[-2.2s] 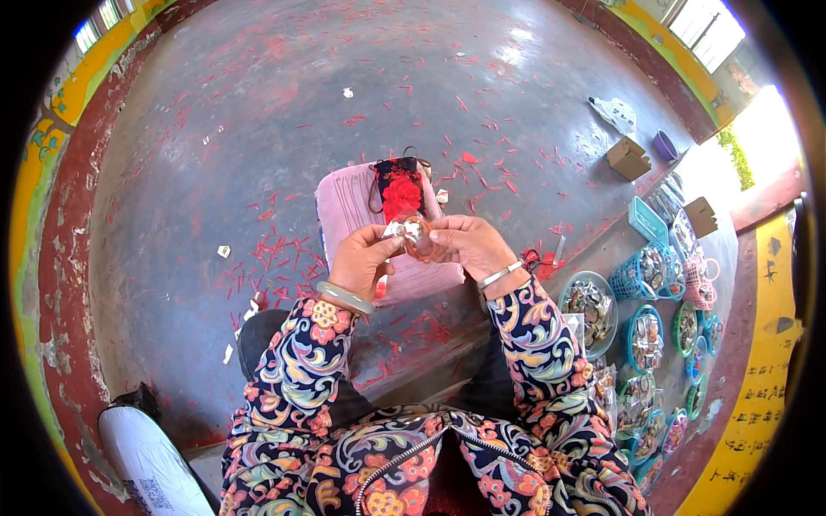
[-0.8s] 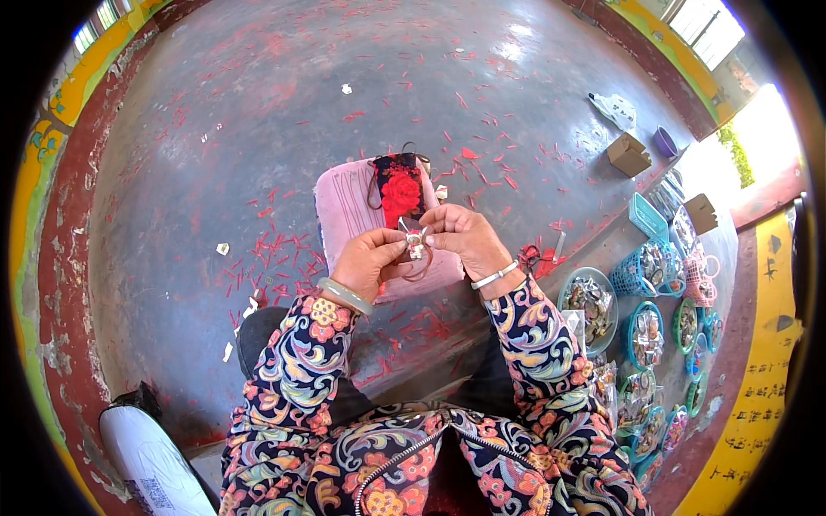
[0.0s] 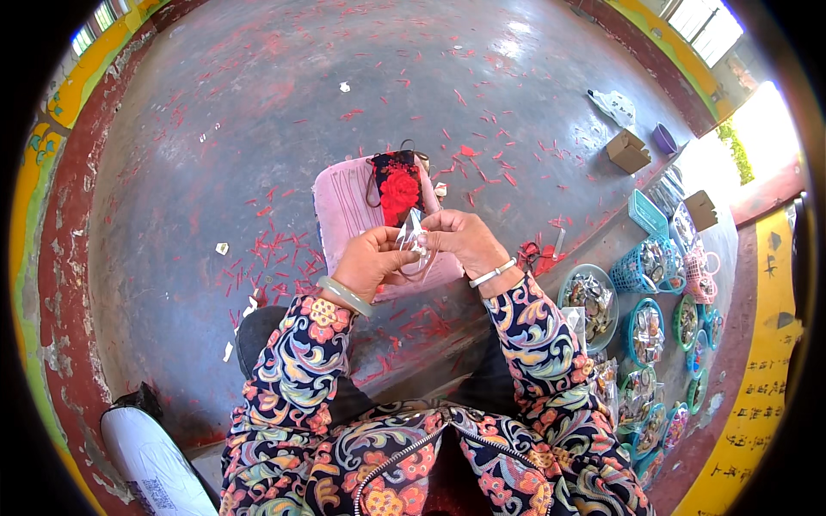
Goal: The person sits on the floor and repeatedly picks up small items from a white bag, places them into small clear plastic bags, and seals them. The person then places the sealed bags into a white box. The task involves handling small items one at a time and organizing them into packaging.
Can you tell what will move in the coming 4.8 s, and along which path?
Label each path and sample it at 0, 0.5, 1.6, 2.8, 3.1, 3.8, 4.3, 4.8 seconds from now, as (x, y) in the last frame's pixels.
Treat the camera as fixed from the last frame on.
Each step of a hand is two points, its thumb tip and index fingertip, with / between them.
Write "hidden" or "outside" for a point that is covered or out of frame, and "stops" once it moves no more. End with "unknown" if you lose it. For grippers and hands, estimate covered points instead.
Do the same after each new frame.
brown hair tie in clear bag: (413, 245) (411, 246) (412, 246) (419, 246) (417, 248) (412, 241) (416, 239) (596, 270)
left hand: (413, 248)/(412, 241) (412, 256)/(408, 247) (415, 260)/(415, 252) (421, 252)/(422, 248) (410, 250)/(416, 245) (392, 221)/(413, 233) (389, 215)/(411, 231) (382, 220)/(397, 232)
right hand: (422, 239)/(420, 230) (420, 234)/(420, 234) (429, 221)/(421, 226) (430, 235)/(425, 220) (430, 233)/(427, 218) (436, 224)/(432, 228) (445, 220)/(437, 225) (621, 282)/(615, 276)

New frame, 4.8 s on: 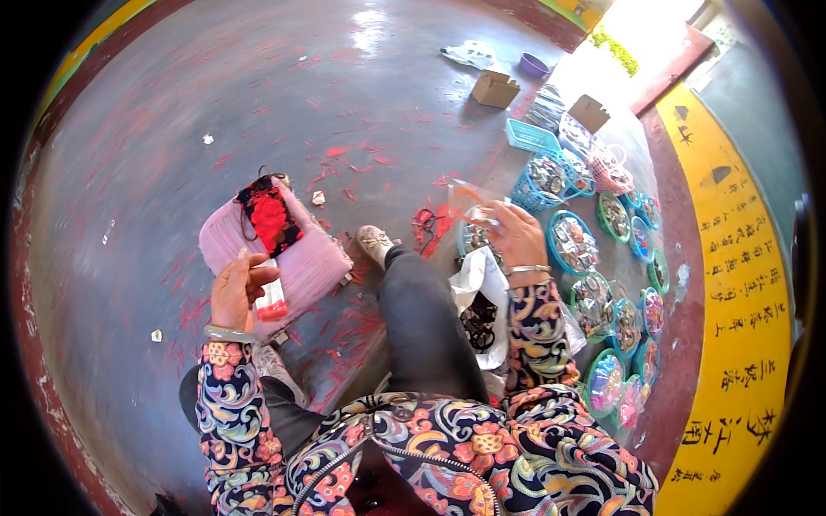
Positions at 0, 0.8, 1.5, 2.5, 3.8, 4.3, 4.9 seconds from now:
stack of clear bags with red strip: (268, 292) (268, 292) (268, 292) (262, 291) (329, 359) (327, 357) (329, 349)
left hand: (239, 254)/(259, 258) (255, 259)/(269, 269) (255, 255)/(266, 263) (249, 286)/(242, 292) (326, 365)/(323, 353) (327, 362)/(321, 347) (327, 354)/(322, 339)
right hand: (501, 207)/(492, 204) (527, 253)/(524, 250) (498, 274)/(491, 267) (363, 404)/(357, 396) (347, 365)/(363, 356) (347, 358)/(360, 353) (349, 349)/(357, 344)

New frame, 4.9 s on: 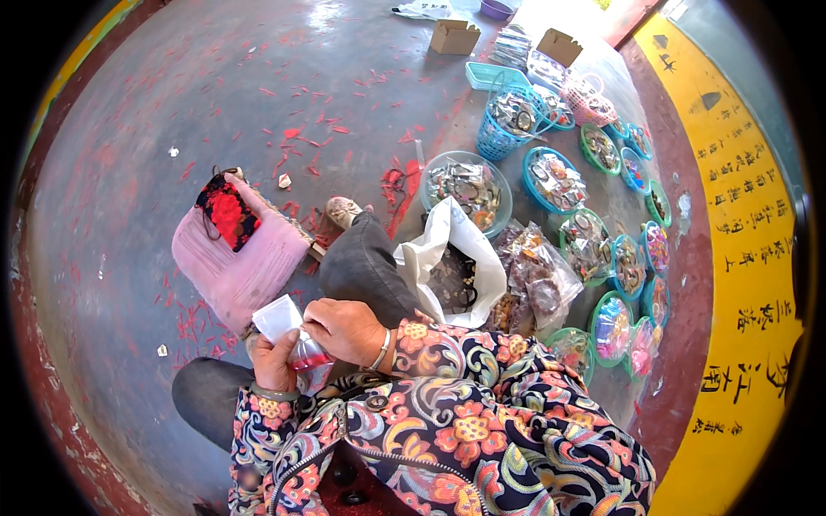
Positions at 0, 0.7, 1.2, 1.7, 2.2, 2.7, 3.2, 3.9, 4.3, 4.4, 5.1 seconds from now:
stack of clear bags with red strip: (288, 330) (293, 338) (269, 331) (245, 282) (217, 291) stops
single clear bag with red strip: hidden hidden (295, 303) (273, 228) (274, 244) (244, 269) (271, 277) (275, 280) (272, 279) (270, 280) (269, 290)
left hand: (294, 335)/(288, 320) (314, 352)/(306, 321) (298, 343)/(285, 310) (256, 288)/(248, 275) (275, 267)/(278, 252) (249, 287)/(260, 284) (266, 292)/(274, 288) (267, 292)/(275, 284) (262, 290)/(271, 287) (262, 291)/(270, 287) (268, 296)/(272, 294)
right hand: (308, 327)/(316, 321) (312, 322)/(310, 315) (280, 278)/(286, 279) (295, 229)/(294, 229) (296, 238)/(294, 233) (282, 258)/(272, 252) (289, 278)/(286, 279) (283, 284)/(288, 280) (282, 285)/(280, 278) (282, 285)/(278, 279) (278, 289)/(260, 277)

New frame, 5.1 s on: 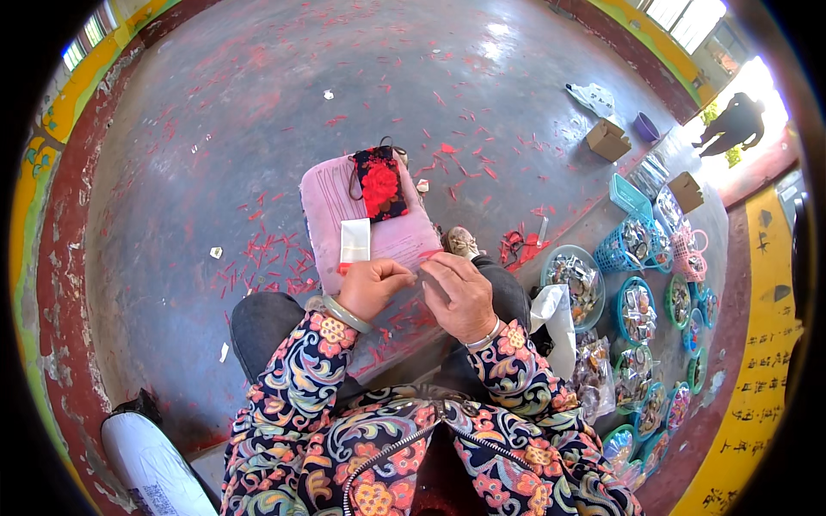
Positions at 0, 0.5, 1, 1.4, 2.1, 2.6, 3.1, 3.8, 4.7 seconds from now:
left hand: (408, 279)/(409, 279) (409, 285)/(409, 269) (406, 277)/(415, 271) (412, 285)/(420, 269) (414, 284)/(421, 269) (414, 283)/(423, 274) (413, 285)/(423, 276) (403, 271)/(414, 262) (406, 269)/(414, 264)
right hand: (433, 281)/(431, 264) (438, 275)/(440, 273) (436, 282)/(428, 278) (435, 284)/(426, 280) (435, 287)/(425, 281) (432, 293)/(422, 287) (431, 290)/(419, 288) (440, 277)/(431, 269) (434, 302)/(425, 283)

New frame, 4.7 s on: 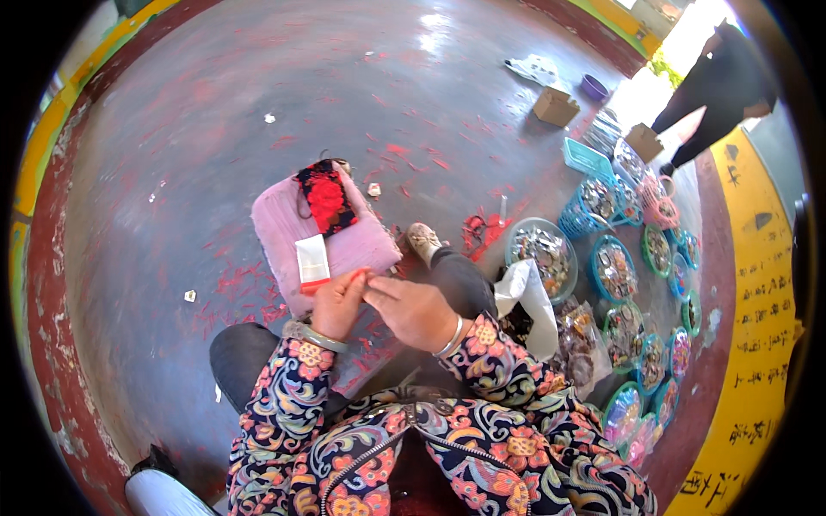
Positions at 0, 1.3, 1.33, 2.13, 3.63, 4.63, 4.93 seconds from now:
single clear bag with red strip: (361, 281) (348, 280) (348, 280) (399, 326) (377, 302) (371, 293) (373, 288)
dark hair tie with white beads: hidden (522, 339) (523, 339) (456, 284) (402, 266) (390, 308) (389, 310)
left hand: (360, 279)/(368, 272) (353, 280)/(362, 273) (353, 280)/(362, 273) (398, 325)/(419, 319) (376, 303)/(394, 296) (371, 291)/(381, 286) (370, 290)/(381, 285)
right hand: (390, 306)/(377, 290) (528, 340)/(526, 339) (529, 338)/(526, 338) (487, 281)/(477, 274) (410, 275)/(403, 268) (406, 309)/(398, 304) (404, 309)/(394, 306)

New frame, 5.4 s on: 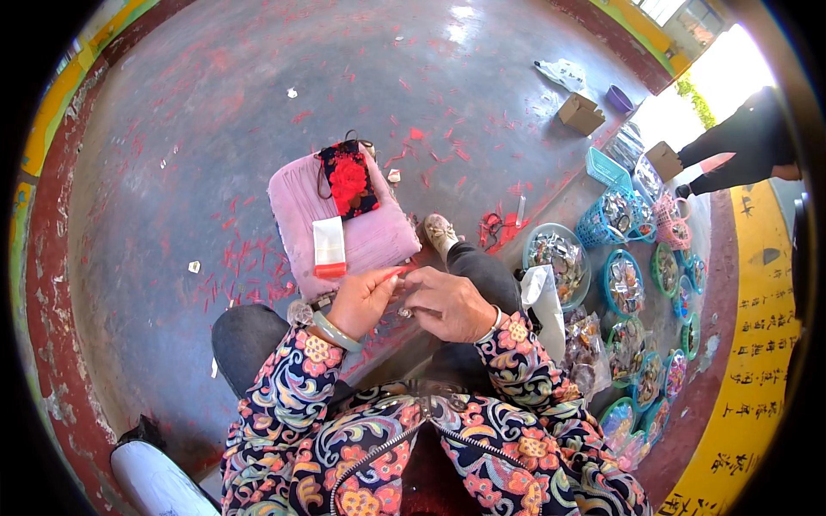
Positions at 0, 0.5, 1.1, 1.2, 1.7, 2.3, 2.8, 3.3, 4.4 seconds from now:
dark hair tie with white beads: (407, 308) (402, 302) (426, 316) (425, 317) (423, 324) (432, 298) (420, 284) (409, 284) (413, 297)
left hand: (391, 280)/(404, 271) (392, 282)/(398, 267) (391, 287)/(397, 271) (389, 290)/(395, 271) (380, 294)/(395, 274) (388, 286)/(394, 279) (395, 286)/(400, 277) (401, 296)/(406, 282) (406, 295)/(414, 288)
right hand: (422, 310)/(412, 306) (414, 306)/(411, 300) (414, 288)/(414, 277) (415, 289)/(415, 282) (411, 298)/(411, 294) (433, 269)/(423, 275) (433, 290)/(424, 281) (420, 288)/(414, 278) (414, 288)/(408, 285)

